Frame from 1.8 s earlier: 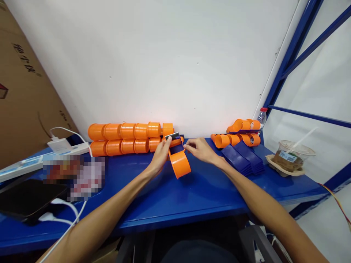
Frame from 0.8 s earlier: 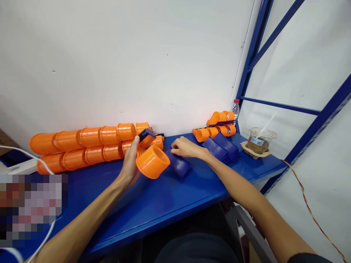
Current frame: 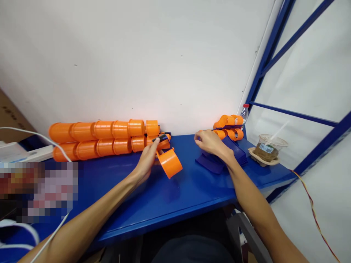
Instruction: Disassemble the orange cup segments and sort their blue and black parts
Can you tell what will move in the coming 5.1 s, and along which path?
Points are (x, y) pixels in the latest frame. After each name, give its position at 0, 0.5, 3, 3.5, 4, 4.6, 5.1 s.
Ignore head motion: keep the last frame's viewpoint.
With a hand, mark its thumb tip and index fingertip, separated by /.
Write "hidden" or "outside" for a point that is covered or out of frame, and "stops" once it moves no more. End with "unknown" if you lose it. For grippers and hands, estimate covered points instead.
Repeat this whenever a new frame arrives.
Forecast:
orange tape dispenser: (168, 159) (185, 134) (177, 139) stops
orange tape dispenser: (221, 122) (221, 122) (161, 153) (168, 160) (165, 158) (161, 154) (162, 156)
dark blue plastic plate: hidden hidden (154, 140) (168, 148) (173, 147) (209, 161) (201, 161)
left hand: (162, 137)/(167, 143) (174, 147)/(172, 157) (150, 130)/(157, 132) (159, 138)/(162, 139) unknown
right hand: (198, 145)/(193, 144) (186, 146)/(181, 134) (163, 144)/(162, 141) (172, 144)/(174, 150) (174, 143)/(175, 149) (201, 152)/(202, 154) (206, 171)/(203, 170)

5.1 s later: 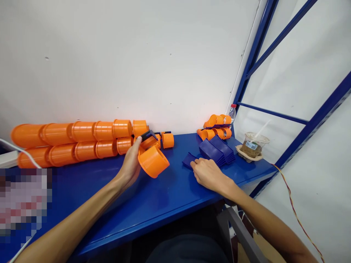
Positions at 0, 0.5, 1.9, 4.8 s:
orange tape dispenser: (152, 157) (160, 161) (154, 126) (154, 126)
orange tape dispenser: (211, 121) (211, 121) (211, 121) (162, 161)
left hand: (144, 134)/(151, 135) (151, 139)/(157, 142) (175, 160)/(169, 168) (149, 139)/(153, 143)
right hand: (197, 170)/(194, 170) (191, 161)/(184, 150) (165, 117)/(163, 105) (164, 146)/(168, 152)

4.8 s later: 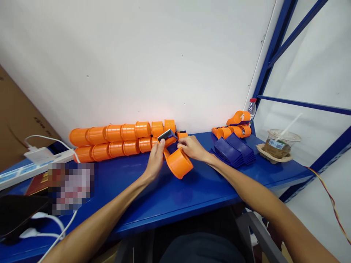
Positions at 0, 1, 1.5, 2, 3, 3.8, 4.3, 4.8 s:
orange tape dispenser: (177, 159) (176, 160) (198, 126) (193, 137) stops
orange tape dispenser: (239, 118) (239, 118) (239, 118) (239, 118) (237, 118) (182, 106) (159, 149) (174, 160)
dark blue plastic plate: (173, 147) (215, 160) (215, 160) (215, 160) (215, 160) (215, 160) hidden hidden
dark blue plastic plate: hidden hidden hidden hidden hidden (194, 124) (162, 140) (172, 150)
left hand: (165, 138)/(169, 142) (169, 139)/(176, 142) (185, 150)/(182, 157) (189, 157)/(184, 163) (189, 159)/(184, 164) (166, 136)/(173, 142) (156, 132)/(165, 131) (168, 139)/(173, 141)
right hand: (179, 145)/(183, 151) (200, 145)/(194, 140) (203, 134)/(197, 126) (199, 140)/(193, 134) (238, 116)/(245, 115) (195, 111)/(206, 104) (171, 134)/(176, 141) (178, 145)/(182, 150)

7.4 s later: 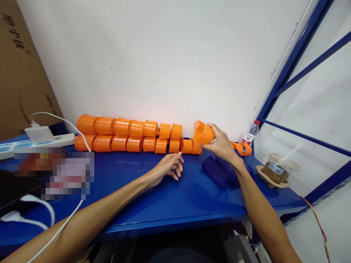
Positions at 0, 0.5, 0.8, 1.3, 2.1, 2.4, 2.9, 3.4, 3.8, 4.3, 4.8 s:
orange tape dispenser: (203, 133) (190, 131) stops
orange tape dispenser: hidden hidden hidden (223, 146) (201, 136) (174, 158) (181, 170) (183, 173) (181, 173) (175, 159) (180, 164)
dark blue plastic plate: hidden hidden hidden hidden (192, 136) (171, 149) (178, 158) (179, 160) (178, 158) (197, 165) (215, 166)
left hand: (184, 149)/(182, 161) (187, 154)/(182, 164) (188, 154)/(182, 164) (188, 156)/(182, 165) (168, 137)/(172, 141) (163, 135)/(168, 140) (176, 144)/(178, 147) (181, 149)/(178, 152) (180, 146)/(176, 152) (169, 135)/(177, 142) (173, 141)/(178, 145)
right hand: (200, 145)/(200, 127) (193, 139)/(189, 130) (192, 138)/(190, 125) (224, 143)/(228, 142) (196, 141)/(209, 141) (171, 170)/(183, 168) (181, 153)/(186, 160) (183, 158)/(186, 163) (183, 157)/(185, 162) (192, 152)/(199, 156) (214, 155)/(216, 157)

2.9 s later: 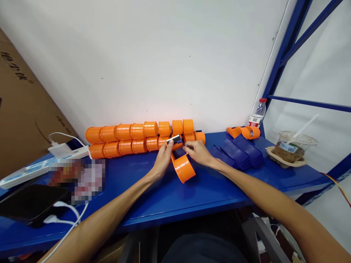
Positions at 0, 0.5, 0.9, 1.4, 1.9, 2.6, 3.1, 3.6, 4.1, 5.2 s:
orange tape dispenser: (183, 164) (184, 166) (181, 166) (172, 154) (179, 158) (181, 155) (207, 118) (214, 134) (211, 138) (210, 137)
dark blue plastic plate: (180, 152) (182, 154) (181, 153) (200, 156) (220, 155) (220, 156) stops
left hand: (174, 139)/(179, 142) (181, 143)/(179, 146) (178, 141)/(178, 147) (165, 132)/(176, 137) (171, 137)/(179, 140) (170, 141)/(177, 142) (165, 136)/(175, 145) (169, 137)/(177, 147) (171, 138)/(177, 147) (172, 139)/(176, 147)
right hand: (183, 147)/(189, 153) (186, 151)/(188, 156) (185, 150)/(188, 155) (193, 145)/(200, 147) (218, 144)/(219, 146) (190, 163)/(174, 144) (209, 131)/(206, 114) (219, 138)/(213, 130) (217, 142)/(210, 135) (238, 123)/(239, 124)

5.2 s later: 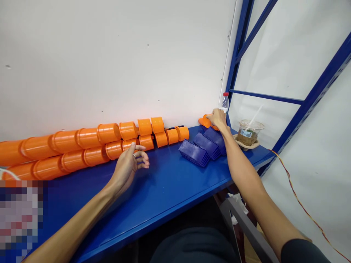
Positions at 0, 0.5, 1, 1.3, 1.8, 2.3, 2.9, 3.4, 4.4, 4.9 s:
orange tape dispenser: (207, 121) (151, 121) (145, 162) (154, 165) (157, 168) (139, 158) (145, 160) (144, 161) (166, 121) (166, 122)
dark blue plastic plate: hidden (144, 116) (142, 149) (149, 153) (152, 155) (186, 144) (193, 150) (185, 150) stops
left hand: (138, 140)/(144, 149) (119, 136)/(130, 134) (135, 139)/(138, 149) (143, 142)/(145, 146) (143, 144)/(145, 149) (126, 138)/(139, 140) (134, 140)/(145, 141) (136, 141)/(147, 142) (143, 141)/(148, 149) (145, 142)/(150, 150)
right hand: (207, 116)/(208, 116) (158, 135)/(171, 135) (154, 135)/(162, 146) (155, 146)/(160, 151) (158, 149)/(163, 153) (181, 133)/(182, 137) (188, 137)/(188, 139) (163, 167)/(140, 156) (176, 127)/(170, 120) (202, 108)/(201, 105)

